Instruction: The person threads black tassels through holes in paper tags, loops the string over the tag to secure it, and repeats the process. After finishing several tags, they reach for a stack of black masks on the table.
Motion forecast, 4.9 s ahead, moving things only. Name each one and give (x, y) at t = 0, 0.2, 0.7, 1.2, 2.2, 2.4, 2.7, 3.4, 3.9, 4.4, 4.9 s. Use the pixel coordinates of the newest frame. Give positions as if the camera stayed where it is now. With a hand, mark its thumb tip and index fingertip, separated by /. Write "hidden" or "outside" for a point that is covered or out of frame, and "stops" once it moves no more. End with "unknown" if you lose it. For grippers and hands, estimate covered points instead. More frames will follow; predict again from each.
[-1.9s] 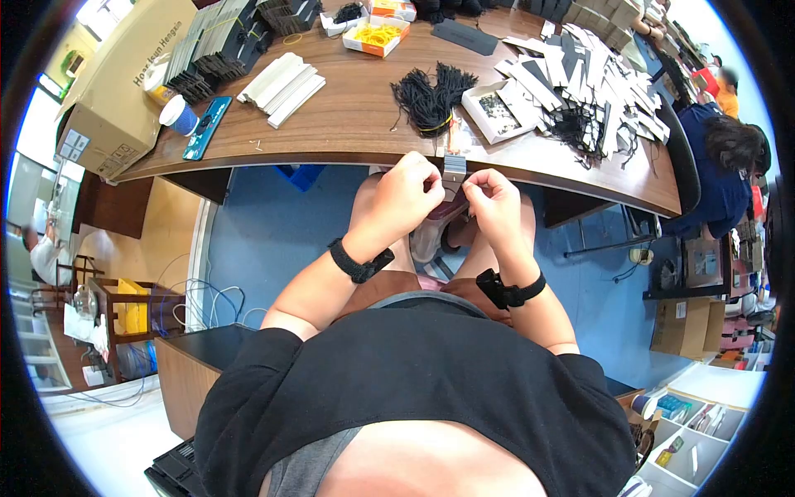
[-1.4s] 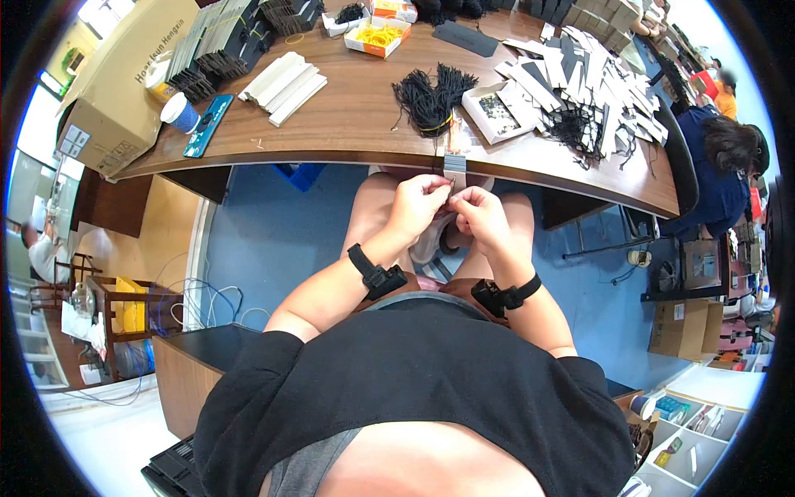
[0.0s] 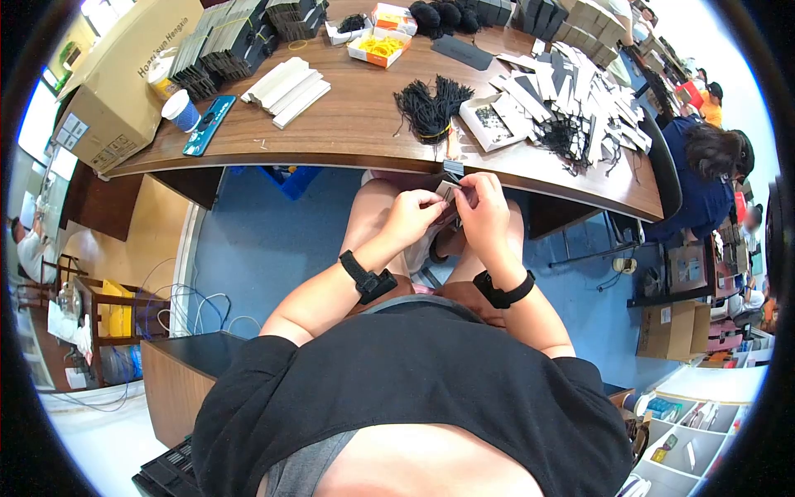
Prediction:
grey paper tag: (446, 195) (445, 196) (440, 204) (436, 218) (431, 233) (430, 236) (433, 241) hidden hidden hidden hidden
black tassel string: (455, 186) (454, 184) (445, 204) (446, 214) (438, 216) (441, 225) (462, 216) hidden hidden hidden hidden
left hand: (443, 206)/(444, 205) (443, 207)/(444, 206) (442, 209)/(445, 214) (431, 227)/(432, 230) (431, 222)/(442, 225) (424, 227)/(431, 216) (452, 233)/(458, 233) (462, 292)/(435, 284) (442, 279)/(432, 263) (347, 171)/(346, 161) (291, 130)/(284, 118)
right hand: (459, 193)/(466, 181) (459, 193)/(465, 182) (451, 204)/(455, 199) (455, 188)/(453, 189) (438, 225)/(439, 221) (449, 222)/(449, 221) (478, 204)/(479, 200) (482, 243)/(477, 251) (446, 263)/(453, 251) (567, 153)/(563, 159) (574, 140)/(598, 128)

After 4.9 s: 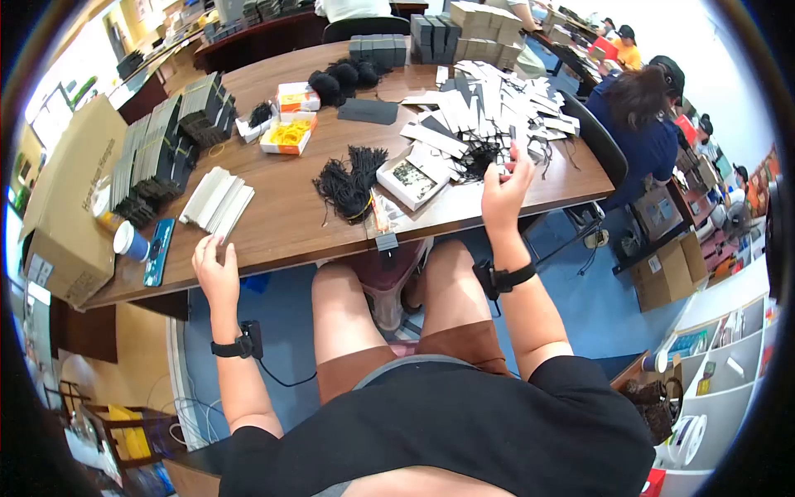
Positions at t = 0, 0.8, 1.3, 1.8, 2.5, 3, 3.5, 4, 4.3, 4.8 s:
grey paper tag: hidden hidden hidden hidden (401, 268) (395, 274) (393, 261) (383, 260) hidden hidden
black tassel string: hidden hidden hidden hidden hidden hidden hidden hidden (363, 226) (368, 251)
left hand: (229, 247)/(219, 238) (226, 226)/(215, 221) (226, 230)/(216, 226) (225, 229)/(222, 232) (373, 302)/(372, 296) (382, 265)/(379, 261) (379, 258)/(373, 260) (365, 261)/(367, 267) (357, 248)/(378, 254) (361, 226)/(375, 231)
right hand: (493, 168)/(513, 145) (470, 187)/(477, 165) unknown

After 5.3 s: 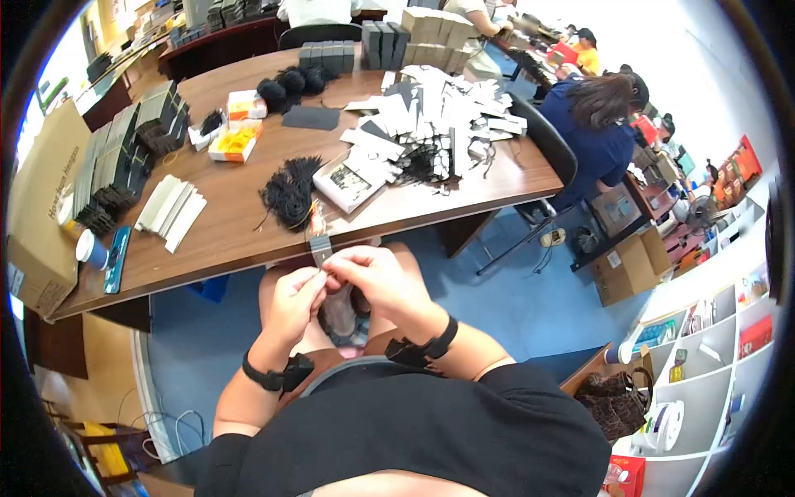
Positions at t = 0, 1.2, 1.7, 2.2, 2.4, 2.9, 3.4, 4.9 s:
black tassel string: (324, 270) (317, 288) (309, 261) (319, 264) (321, 264) (304, 236) (295, 225) (316, 260)
left hand: (324, 275)/(335, 287) (302, 295)/(311, 292) (304, 272)/(316, 263) (319, 273)/(332, 271) (322, 271)/(336, 277) (296, 230)/(298, 232) (280, 216)/(286, 217) (312, 268)/(313, 263)
right hand: (332, 263)/(326, 269) (330, 278)/(327, 273) (318, 278)/(317, 276) (325, 268)/(323, 262) (325, 264)/(324, 265) (358, 185)/(359, 178) (356, 176)/(357, 176) (334, 257)/(327, 250)

